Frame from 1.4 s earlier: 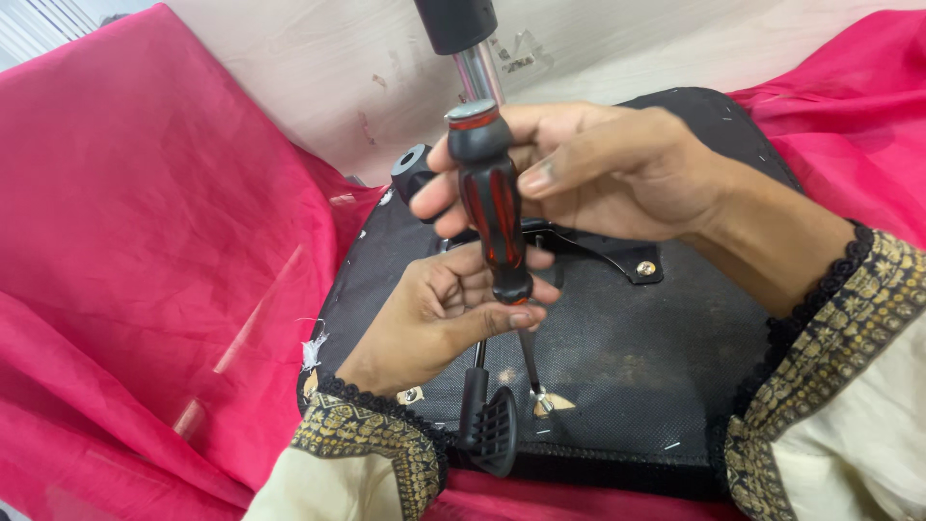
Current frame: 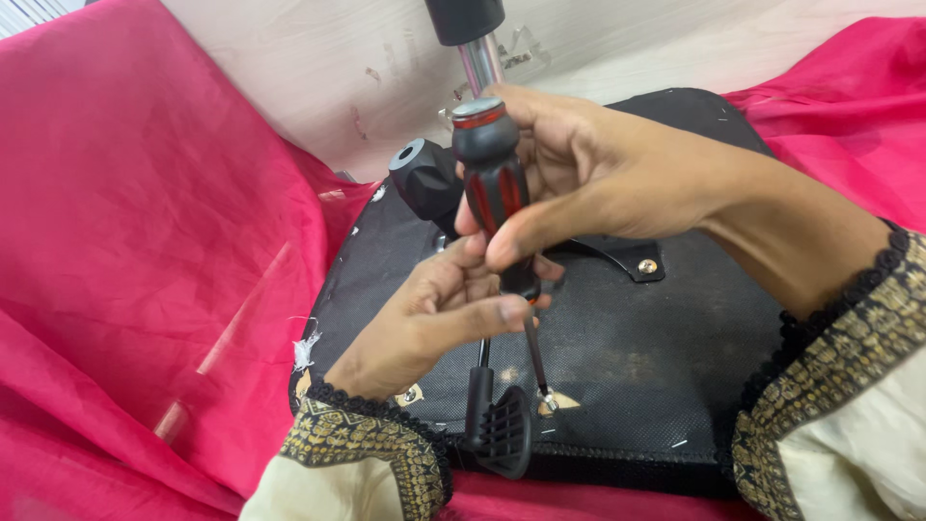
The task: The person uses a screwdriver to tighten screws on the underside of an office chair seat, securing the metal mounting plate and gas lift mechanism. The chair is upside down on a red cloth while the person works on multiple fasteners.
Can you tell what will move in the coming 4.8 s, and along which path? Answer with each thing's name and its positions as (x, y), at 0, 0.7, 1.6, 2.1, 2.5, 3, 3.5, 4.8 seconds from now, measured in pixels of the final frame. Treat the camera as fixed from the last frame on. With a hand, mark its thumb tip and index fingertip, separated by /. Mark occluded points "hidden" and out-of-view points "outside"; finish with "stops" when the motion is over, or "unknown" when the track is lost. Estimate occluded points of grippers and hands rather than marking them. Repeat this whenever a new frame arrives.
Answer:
black and red screwdriver: (503, 239) (511, 238) (500, 239) (499, 246) (513, 234) (516, 237) (511, 243) (524, 236)
left hand: (522, 310)/(540, 242) (538, 326)/(533, 268) (529, 334)/(544, 281) (540, 345)/(545, 315) (554, 343)/(543, 303) (547, 344)/(553, 285) (539, 337)/(542, 274) (540, 352)/(554, 299)
right hand: (493, 257)/(435, 167) (482, 278)/(466, 202) (506, 263)/(453, 218) (515, 245)/(446, 218) (500, 252)/(498, 221) (502, 265)/(492, 225) (505, 283)/(463, 226) (505, 276)/(495, 217)

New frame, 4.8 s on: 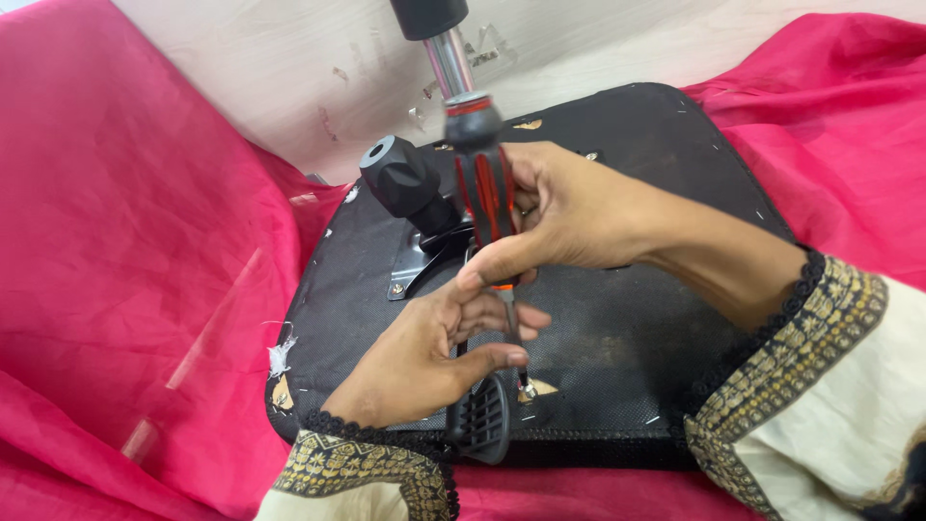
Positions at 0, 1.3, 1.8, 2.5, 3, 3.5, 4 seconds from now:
black and red screwdriver: (493, 234) (505, 237) (515, 234) (502, 239) (514, 238) (504, 241) (522, 240)
left hand: (513, 350)/(525, 296) (522, 340)/(515, 310) (526, 339)/(532, 305) (522, 334)/(512, 324) (527, 353)/(518, 335) (521, 353)/(509, 333) (522, 364)/(523, 338)
right hand: (476, 275)/(463, 215) (481, 275)/(467, 223) (489, 266)/(479, 186) (503, 260)/(463, 218) (499, 275)/(475, 237) (495, 293)/(468, 233) (495, 289)/(515, 238)

